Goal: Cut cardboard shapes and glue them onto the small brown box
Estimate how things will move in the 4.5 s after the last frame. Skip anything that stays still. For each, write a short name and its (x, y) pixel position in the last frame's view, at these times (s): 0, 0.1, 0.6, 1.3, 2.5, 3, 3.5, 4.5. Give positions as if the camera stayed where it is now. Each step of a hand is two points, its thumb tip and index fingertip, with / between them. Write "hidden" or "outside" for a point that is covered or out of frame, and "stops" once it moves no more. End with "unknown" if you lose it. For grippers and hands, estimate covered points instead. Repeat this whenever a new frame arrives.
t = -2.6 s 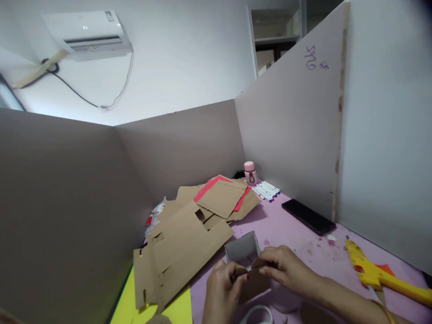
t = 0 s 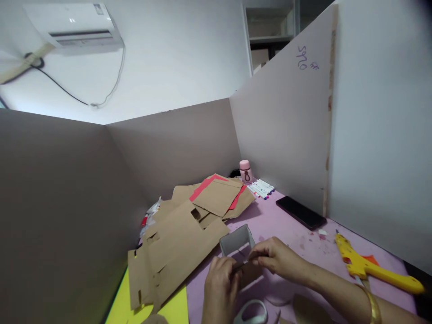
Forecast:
large round cardboard cutout: (310, 310) (310, 310) (310, 310) (310, 310) (271, 307) outside (257, 306) (247, 267)
left hand: (237, 269)/(243, 274) (236, 265)/(241, 268) (237, 264)/(243, 261) (234, 259)/(235, 248) unknown
right hand: (259, 263)/(247, 266) (257, 258)/(245, 260) (254, 256)/(245, 257) (265, 233)/(259, 233) (285, 311)/(274, 276) (272, 320)/outside (263, 298)/(264, 306) (257, 263)/(257, 267)

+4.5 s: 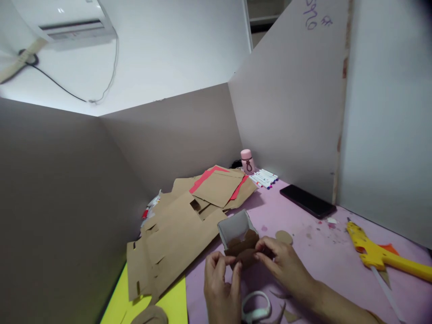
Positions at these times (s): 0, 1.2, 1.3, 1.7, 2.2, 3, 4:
small brown cardboard box: (239, 238) (239, 237) (239, 237) (239, 237) (243, 244) (255, 283) hidden
large round cardboard cutout: (246, 257) (246, 252) (246, 251) (247, 250) (241, 250) (258, 284) hidden
left hand: (236, 263)/(237, 262) (235, 252)/(236, 246) (235, 252)/(236, 248) (235, 251)/(236, 246) (232, 244)/(233, 238) (248, 283)/(246, 259) unknown
right hand: (257, 254)/(257, 258) (257, 246)/(257, 251) (258, 246)/(257, 250) (257, 248)/(249, 228) (246, 249)/(241, 224) (256, 283)/(255, 272) unknown

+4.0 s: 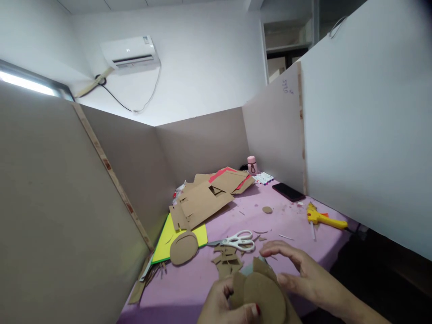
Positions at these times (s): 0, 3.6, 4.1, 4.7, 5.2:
small brown cardboard box: (262, 293) (265, 279) (268, 285) stops
large round cardboard cutout: (264, 298) hidden (285, 310) (278, 298) (279, 298)
left hand: (258, 311)/(258, 292) (261, 309)/(263, 312) (264, 311)/(269, 311) (274, 300)/(269, 309) (276, 303)/(267, 310)
right hand: (277, 282)/(260, 258) outside/(272, 239) outside/(269, 246) (306, 314)/(266, 253) (310, 321)/(266, 252)

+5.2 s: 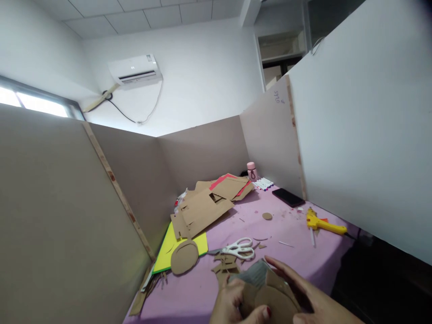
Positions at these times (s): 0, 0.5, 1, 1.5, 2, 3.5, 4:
large round cardboard cutout: (274, 306) (270, 305) (272, 307) (277, 294) (277, 295) (275, 304) (274, 304)
left hand: (270, 311)/(264, 319) (267, 306)/(257, 319) (275, 316)/(258, 319) (252, 315)/(226, 248) (259, 314)/(227, 248) (252, 295)/(254, 303) (257, 297)/(260, 298)
right hand: outside/(264, 260) (297, 316)/(265, 256) (274, 316)/(258, 287) (277, 296)/(253, 251) (280, 297)/(256, 251) (277, 313)/(259, 273) (276, 313)/(258, 275)

